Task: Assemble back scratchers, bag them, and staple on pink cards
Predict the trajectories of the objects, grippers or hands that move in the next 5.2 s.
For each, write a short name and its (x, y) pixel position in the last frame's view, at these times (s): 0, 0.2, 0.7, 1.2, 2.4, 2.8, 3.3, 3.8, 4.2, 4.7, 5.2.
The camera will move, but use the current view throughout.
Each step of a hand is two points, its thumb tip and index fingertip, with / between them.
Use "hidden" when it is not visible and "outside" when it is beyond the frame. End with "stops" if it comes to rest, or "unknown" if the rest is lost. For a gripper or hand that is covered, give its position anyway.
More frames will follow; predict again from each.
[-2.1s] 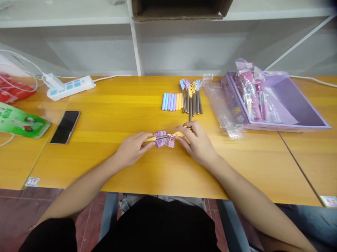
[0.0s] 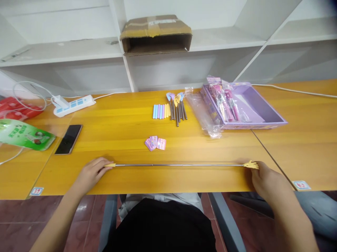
yellow telescopic back scratcher: (178, 165) (174, 167) (165, 172) (163, 173) (184, 165) (183, 164) (180, 162) (174, 166) (164, 170) stops
left hand: (112, 167)/(113, 165) (124, 171)/(126, 168) (157, 175)/(158, 176) (157, 177)/(159, 173) (127, 166)/(126, 166) (123, 163)/(122, 162) (121, 165)/(121, 163) (151, 169)/(148, 170) (158, 171)/(155, 172) (161, 172)/(155, 174) (161, 172)/(154, 173)
right hand: (254, 167)/(253, 170) (234, 166)/(235, 169) (188, 170)/(187, 169) (183, 173)/(185, 175) (260, 164)/(258, 168) (258, 164)/(256, 168) (256, 162)/(254, 165) (213, 164)/(214, 164) (184, 168)/(183, 165) (186, 170)/(185, 171) (186, 170)/(184, 168)

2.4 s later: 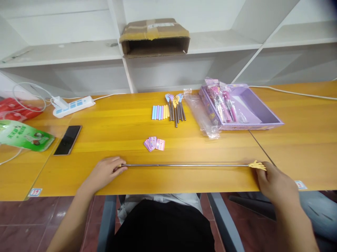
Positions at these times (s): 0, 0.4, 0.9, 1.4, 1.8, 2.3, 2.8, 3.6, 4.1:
yellow telescopic back scratcher: (183, 165) (181, 164) (179, 163) (173, 166) (163, 170) (164, 172) (164, 171) (180, 166) (182, 168)
left hand: (126, 167)/(125, 166) (122, 164)/(121, 162) (120, 166)/(120, 163) (150, 170)/(147, 171) (157, 172)/(154, 173) (160, 173)/(153, 174) (160, 172)/(153, 174) (122, 170)/(115, 175) (122, 171)/(114, 176)
right hand: (257, 165)/(255, 168) (256, 164)/(253, 168) (254, 163)/(252, 166) (211, 164)/(212, 165) (183, 168)/(182, 166) (185, 170)/(183, 172) (185, 170)/(182, 169) (251, 167)/(249, 166) (256, 166)/(253, 166)

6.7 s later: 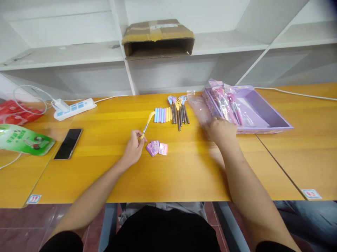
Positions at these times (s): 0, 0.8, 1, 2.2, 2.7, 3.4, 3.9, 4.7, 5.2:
yellow telescopic back scratcher: (145, 130) (149, 132) (150, 133) (175, 133) (166, 146) (168, 145) (163, 148) (146, 135) (139, 136)
clear plastic bag: hidden (201, 116) (198, 115) (148, 134) (112, 120) (116, 124) (131, 128) (122, 125) (133, 133)
left hand: (144, 138)/(141, 136) (146, 142)/(146, 141) (151, 145)/(151, 145) (158, 152)/(156, 153) (135, 131)/(133, 134) (129, 126)/(130, 132) (149, 140)/(144, 138) (132, 128)/(129, 129) (148, 138)/(146, 138)
right hand: (205, 124)/(212, 123) (216, 119)/(215, 121) (206, 117)/(204, 113) (174, 133)/(171, 136) (165, 149)/(162, 153) (166, 148)/(169, 154) (164, 150)/(159, 141) (169, 149)/(161, 145) (163, 149)/(159, 141)

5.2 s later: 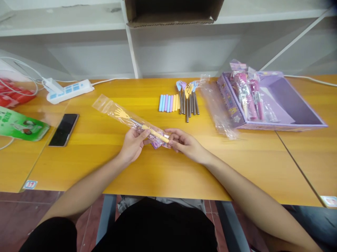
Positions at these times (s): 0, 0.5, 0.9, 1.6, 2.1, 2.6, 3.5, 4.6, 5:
yellow telescopic back scratcher: (141, 126) (140, 126) (135, 124) (148, 130) (148, 130) (149, 130) (154, 158) (161, 192) (162, 192)
clear plastic bag: (134, 122) (135, 124) (133, 122) (142, 126) (142, 125) (143, 125) (151, 152) (162, 189) (162, 189)
pink header card: (166, 142) (166, 142) (166, 142) (166, 142) (166, 142) (166, 142) (166, 142) (179, 133) (166, 149)
left hand: (151, 129)/(149, 129) (155, 134)/(152, 133) (151, 129)/(147, 128) (161, 142)/(162, 136) (166, 152)/(165, 137) (168, 155)/(167, 141) (147, 131)/(149, 127) (164, 147)/(161, 145) (164, 144)/(161, 144)
right hand: (167, 142)/(163, 132) (165, 144)/(162, 134) (168, 146)/(168, 136) (168, 148)/(166, 146) (167, 146)/(166, 138) (165, 149)/(168, 148) (166, 169)/(171, 170) (180, 134)/(181, 134) (171, 155)/(165, 153)

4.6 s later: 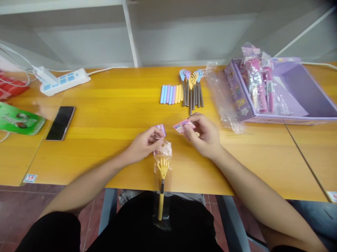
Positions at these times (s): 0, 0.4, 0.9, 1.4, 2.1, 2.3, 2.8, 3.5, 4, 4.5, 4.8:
pink header card: (184, 126) (168, 144) (170, 139) (170, 140) (170, 142) (169, 144) (169, 145) stops
left hand: (165, 141)/(162, 139) (165, 138)/(162, 138) (168, 149)/(165, 139) (168, 151)/(166, 139) (165, 141)/(164, 137) (164, 141)/(165, 138) (165, 143)/(165, 138) (165, 141)/(165, 138) (162, 141)/(167, 138) (165, 144)/(171, 142) (165, 146)/(172, 143)
right hand: (183, 127)/(184, 127) (173, 150)/(167, 147) (175, 140)/(164, 131) (173, 141)/(169, 135) (174, 141)/(167, 136) (174, 142)/(165, 138) (172, 144)/(168, 140) (173, 145)/(166, 143) (173, 137)/(168, 136) stops

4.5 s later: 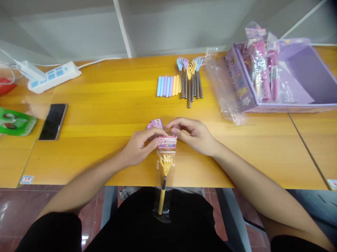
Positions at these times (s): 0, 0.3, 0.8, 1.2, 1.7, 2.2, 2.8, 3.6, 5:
yellow telescopic back scratcher: (164, 183) (164, 183) (164, 183) (164, 184) (165, 183) (165, 183) (165, 184) (162, 184) (267, 69)
clear plastic bag: (164, 178) (164, 178) (165, 178) (165, 178) (165, 179) (166, 180) (166, 181) (162, 181) (267, 67)
pink header card: (167, 143) (167, 143) (167, 146) (167, 146) (168, 145) (168, 147) (168, 144) (160, 147) (261, 29)
left hand: (162, 140)/(168, 137) (162, 142)/(170, 138) (162, 147)/(173, 140) (162, 148)/(170, 141) (162, 148)/(167, 130) (162, 149)/(169, 144) (167, 151)/(168, 144) (168, 166)/(171, 138) (154, 132)/(147, 130)
right hand: (171, 131)/(166, 129) (171, 131)/(166, 129) (171, 130)/(166, 129) (172, 130)/(166, 129) (175, 128)/(168, 128) (169, 136)/(164, 138) (167, 151)/(164, 147) (173, 176)/(173, 174) (222, 87)/(216, 80)

